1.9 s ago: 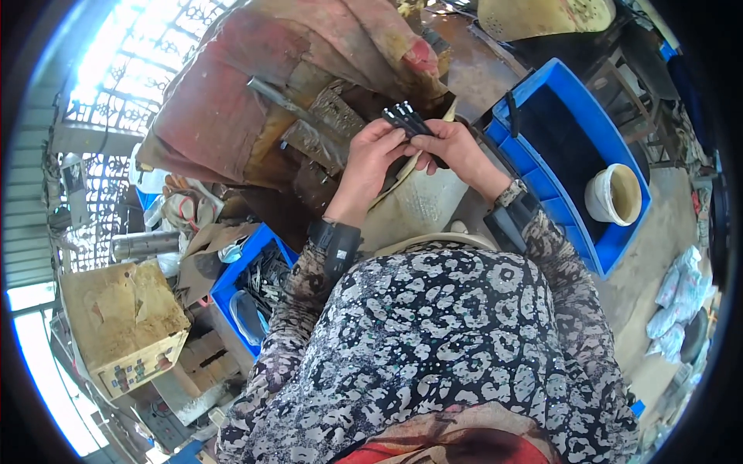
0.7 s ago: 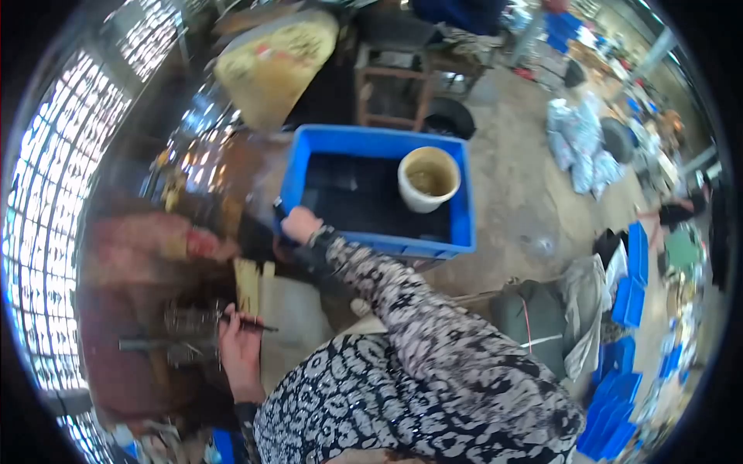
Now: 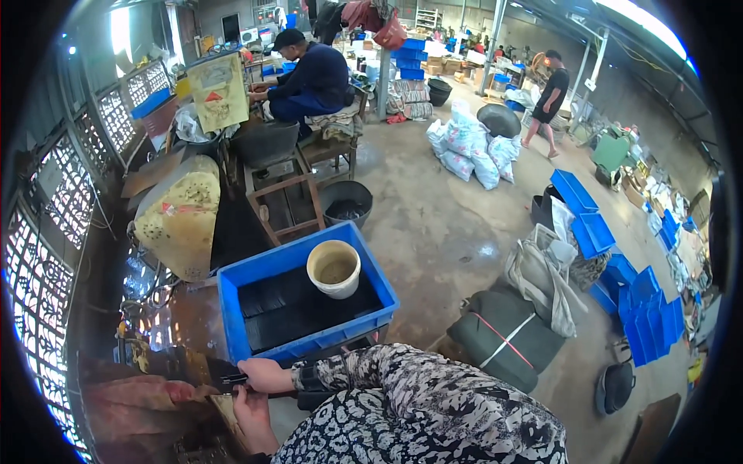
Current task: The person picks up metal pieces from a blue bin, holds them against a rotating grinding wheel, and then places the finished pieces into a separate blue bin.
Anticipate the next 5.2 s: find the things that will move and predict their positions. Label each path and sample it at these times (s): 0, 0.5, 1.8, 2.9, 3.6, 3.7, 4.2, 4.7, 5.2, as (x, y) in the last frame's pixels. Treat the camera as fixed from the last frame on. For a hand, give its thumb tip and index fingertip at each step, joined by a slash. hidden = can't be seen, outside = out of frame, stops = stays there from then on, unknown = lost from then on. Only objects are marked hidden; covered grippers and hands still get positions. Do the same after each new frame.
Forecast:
bunch of black metal strips: (239, 378) (235, 394) (231, 396) (322, 330) (315, 314) (323, 286) (350, 283) (353, 283) (302, 288)
left hand: (240, 389)/(239, 385) (231, 393)/(230, 387) (205, 406)/(219, 390) (214, 445)/(208, 439) (216, 445)/(211, 440) stops
right hand: (247, 381)/(247, 374) (251, 398)/(245, 390) (252, 399)/(250, 397) (326, 326)/(332, 325) (324, 313)/(336, 315) (327, 289)/(341, 293) (354, 279)/(361, 282) (360, 281)/(366, 289) (303, 286)/(307, 294)

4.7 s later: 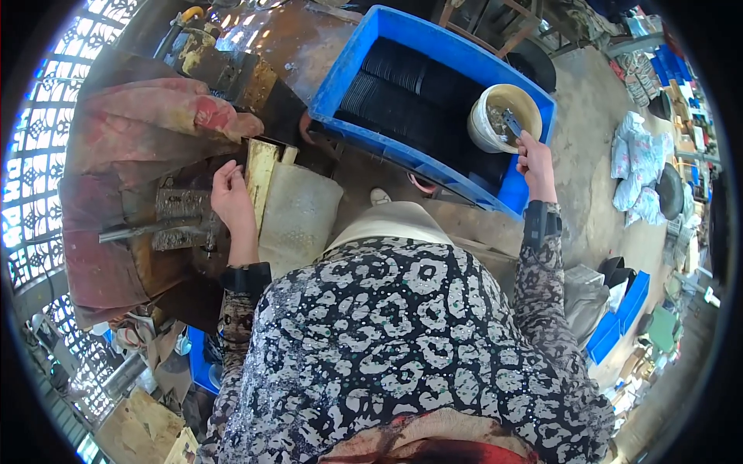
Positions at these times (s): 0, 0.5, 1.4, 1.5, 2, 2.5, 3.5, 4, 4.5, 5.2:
bunch of black metal strips: (514, 126) (463, 82) (457, 80) (457, 80) (459, 82) (458, 84) hidden hidden hidden hidden
left hand: (236, 172)/(234, 163) (239, 176)/(237, 166) (242, 188)/(241, 176) (241, 189)/(240, 177) (241, 189)/(240, 178) (237, 189)/(238, 179) (233, 192)/(236, 182) stops
right hand: (522, 132)/(518, 143) (466, 82)/(462, 92) (444, 84)/(458, 90) (445, 85)/(459, 90) (442, 86)/(465, 88) (441, 104)/(459, 86) (441, 104)/(457, 90) (436, 101)/(449, 81) stops

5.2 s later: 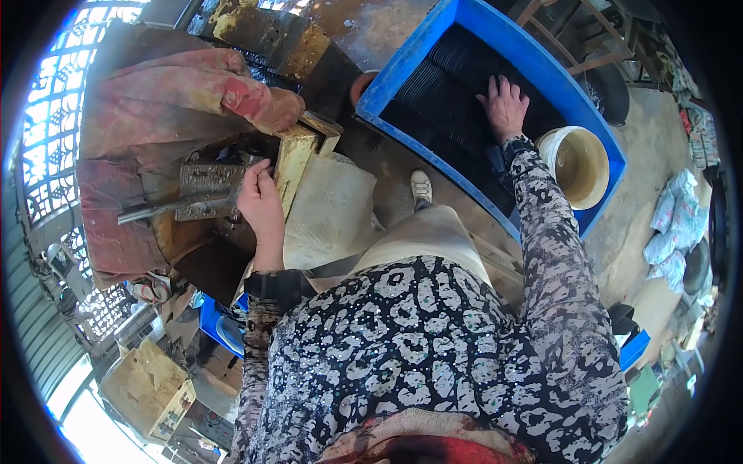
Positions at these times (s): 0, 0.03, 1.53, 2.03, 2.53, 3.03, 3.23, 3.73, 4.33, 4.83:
right hand: (481, 97)/(493, 77) (482, 98)/(494, 78) (480, 100)/(494, 77) (480, 102)/(492, 82) (477, 102)/(490, 82) (470, 95)/(487, 77) (473, 87)/(494, 75) (480, 95)/(497, 98) (476, 89)/(493, 93) (475, 89)/(497, 91)

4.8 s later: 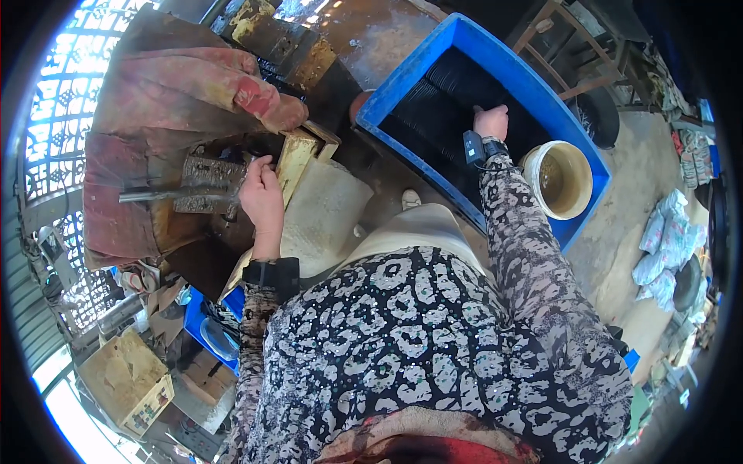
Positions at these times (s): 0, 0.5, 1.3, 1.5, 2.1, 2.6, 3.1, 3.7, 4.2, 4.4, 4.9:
bunch of black metal strips: (491, 104) (495, 105) (502, 98) (503, 98) (505, 101) (515, 118) (428, 109) (399, 136) (484, 154) (487, 160) (470, 144)
left hand: (265, 167)/(269, 159) (268, 170)/(271, 162) (273, 171)/(275, 160) (274, 172)/(276, 160) (272, 173)/(275, 163) (272, 174)/(275, 161) (368, 134)/(373, 125) (401, 124)/(403, 117) (371, 145)/(381, 145) (367, 155)/(378, 150) (414, 160)/(426, 165)
right hand: (476, 109)/(497, 112) (479, 106)/(503, 112) (482, 102)/(507, 108) (486, 104)/(508, 110) (488, 109)/(509, 113) (512, 114)/(512, 118) (434, 133)/(432, 117) (400, 159)/(418, 126) (484, 162)/(495, 162) (490, 169)/(502, 166) (469, 163)/(479, 164)

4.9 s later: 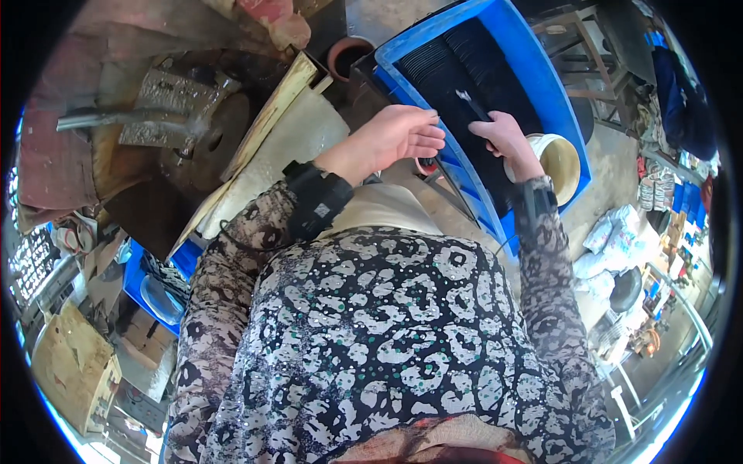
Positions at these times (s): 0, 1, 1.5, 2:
bunch of black metal strips: (478, 111) (517, 95) (507, 83) (509, 83)
left hand: (433, 112)/(441, 121) (403, 83)/(406, 79) (338, 98)/(343, 79) (342, 98)/(346, 80)
right hand: (474, 130)/(482, 133) (497, 87)/(499, 96) (491, 80)/(495, 93) (494, 80)/(498, 91)

